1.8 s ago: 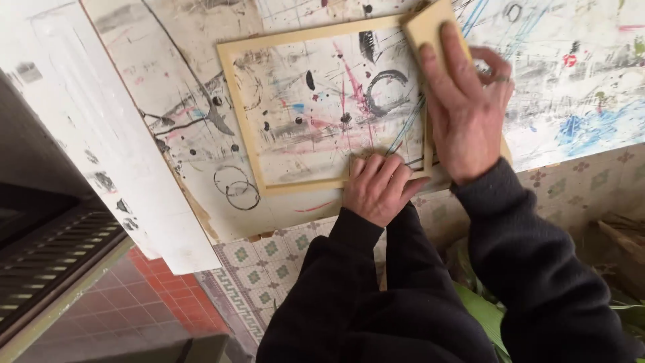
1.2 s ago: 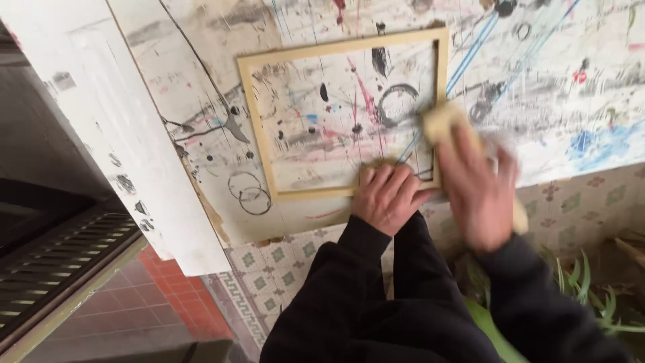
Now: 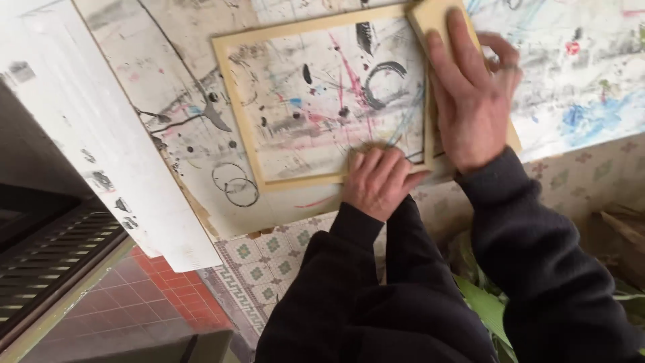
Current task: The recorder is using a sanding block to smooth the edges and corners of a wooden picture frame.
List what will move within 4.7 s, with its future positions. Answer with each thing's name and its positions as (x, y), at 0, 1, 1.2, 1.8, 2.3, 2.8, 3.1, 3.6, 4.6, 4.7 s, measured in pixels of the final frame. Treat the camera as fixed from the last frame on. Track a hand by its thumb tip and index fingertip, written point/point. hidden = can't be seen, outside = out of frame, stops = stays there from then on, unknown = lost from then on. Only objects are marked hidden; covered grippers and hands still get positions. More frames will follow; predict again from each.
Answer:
thin wooden picture frame: (326, 98) (343, 94) (340, 104) (337, 105) (347, 97) (333, 98) (329, 98) (336, 109) (365, 95) (454, 129)
wooden sanding block: (464, 79) (465, 108) (464, 163) (459, 139) (472, 153) (468, 99) (466, 87) (534, 40) (538, 232) (520, 229)
left hand: (429, 175)/(404, 174) (430, 176)/(409, 174) (432, 174)/(409, 174) (430, 177)/(408, 173) (431, 178)/(409, 174) (430, 174)/(407, 172) (431, 175)/(405, 174) (425, 180)/(408, 173) (275, 208)/(248, 192) (363, 243)/(337, 234)
right hand: (443, 108)/(437, 81) (438, 112)/(443, 73) (437, 153)/(441, 120) (435, 145)/(439, 112) (443, 138)/(444, 108) (447, 122)/(440, 92) (440, 115)/(439, 87) (498, 71)/(520, 25) (570, 213)/(542, 177) (530, 219)/(534, 171)

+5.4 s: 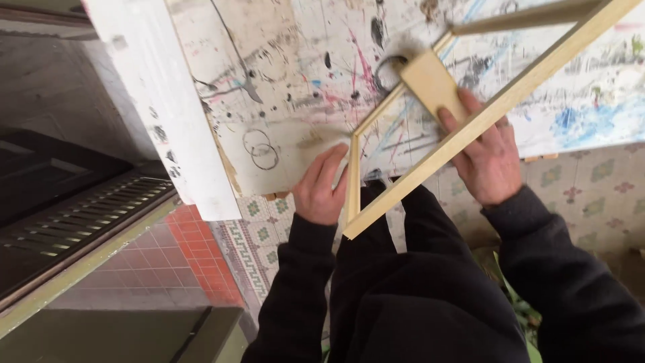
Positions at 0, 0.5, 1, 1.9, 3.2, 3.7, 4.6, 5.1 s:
thin wooden picture frame: (443, 106) (421, 123) (428, 105) (434, 111) (428, 110) (433, 103) (441, 104) (436, 102)
wooden sanding block: (459, 119) (427, 97) (409, 122) (423, 117) (401, 141) (394, 135) (416, 114) (410, 123)
left hand: (350, 160)/(341, 144) (353, 154)/(346, 142) (350, 147)/(344, 135) (349, 145)/(343, 138) (349, 144)/(344, 136) (348, 141)/(342, 134) stops
right hand: (442, 139)/(440, 109) (418, 112)/(411, 96) (408, 124)/(400, 108) (417, 128)/(406, 105) (392, 143)/(383, 132) (393, 144)/(385, 123) (398, 133)/(392, 112) (402, 138)/(384, 116)

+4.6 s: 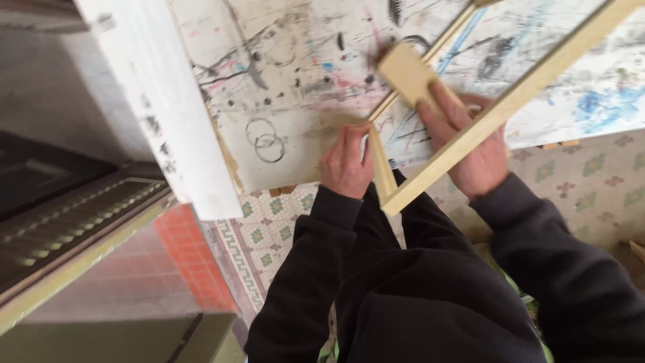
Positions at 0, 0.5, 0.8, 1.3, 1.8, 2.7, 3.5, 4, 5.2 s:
thin wooden picture frame: (474, 93) (467, 91) (469, 93) (466, 89) (468, 88) (458, 92) (443, 81) (433, 85) (437, 87)
wooden sanding block: (441, 106) (437, 115) (439, 104) (440, 119) (421, 120) (434, 117) (431, 76) (422, 83) (429, 68)
left hand: (370, 134)/(365, 128) (366, 133)/(360, 126) (367, 134)/(361, 128) (367, 135)/(363, 126) (370, 135)/(364, 126) (367, 140)/(361, 128) (374, 126)/(371, 114) (377, 111)/(371, 103) (375, 110)/(372, 93)
right hand: (422, 126)/(415, 104) (426, 132)/(409, 108) (421, 124)/(410, 98) (431, 132)/(412, 105) (422, 131)/(410, 105) (429, 118)/(414, 102) (420, 114)/(411, 77) (412, 106)/(401, 83) (419, 92)/(408, 71)

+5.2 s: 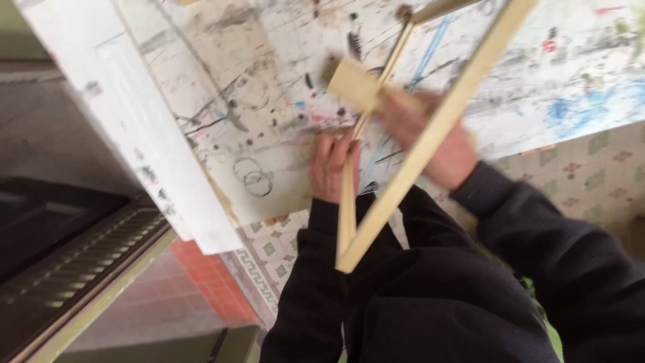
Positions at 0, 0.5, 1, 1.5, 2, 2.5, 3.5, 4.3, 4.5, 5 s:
thin wooden picture frame: (413, 119) (404, 119) (406, 120) (420, 116) (420, 122) (404, 123) (411, 122) (405, 128) (398, 132) (399, 134)
wooden sanding block: (401, 106) (417, 119) (411, 103) (435, 66) (451, 69) (439, 93) (435, 81) (454, 70) (445, 94) (425, 108)
right hand: (394, 128)/(381, 111) (407, 137)/(388, 118) (399, 118)/(381, 101) (402, 93)/(393, 84) (433, 76)/(416, 72) (419, 108)/(406, 90) (419, 109)/(406, 86) (423, 97)/(415, 68) (427, 110)/(415, 92) (419, 117)/(401, 101)

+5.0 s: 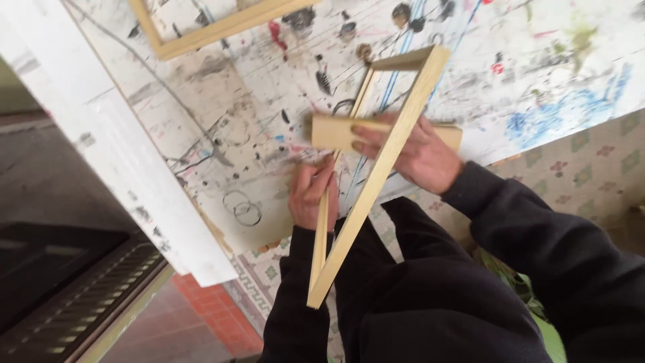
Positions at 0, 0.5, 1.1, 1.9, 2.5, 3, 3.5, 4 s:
wooden sanding block: (387, 136) (394, 102) (381, 128) (393, 114) (399, 108) (404, 127) (417, 99) (408, 118)
right hand: (382, 144)/(364, 131) (380, 132)/(368, 117) (379, 136)/(355, 125) (384, 138)/(365, 121) (383, 136)/(368, 126) (397, 134)/(377, 118) (394, 127)/(379, 113) (394, 135)/(373, 120)

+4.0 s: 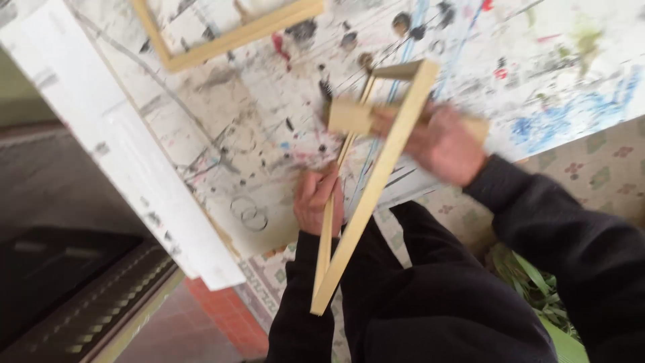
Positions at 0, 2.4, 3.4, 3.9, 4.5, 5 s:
thin wooden picture frame: (365, 171) (388, 184) (371, 179) (373, 176) (379, 171) (383, 174)
wooden sanding block: (408, 123) (457, 149) (395, 124) (405, 130) (414, 120) (421, 134)
left hand: (339, 178)/(336, 162) (348, 171)/(344, 154) (345, 172)/(339, 153) (345, 172)/(341, 154) (349, 171)/(345, 153) (354, 168)/(351, 152)
right hand: (395, 140)/(374, 125) (446, 171)/(422, 146) (393, 145)/(360, 119) (390, 159)/(356, 124) (424, 114)/(375, 117) (437, 97)/(394, 105)

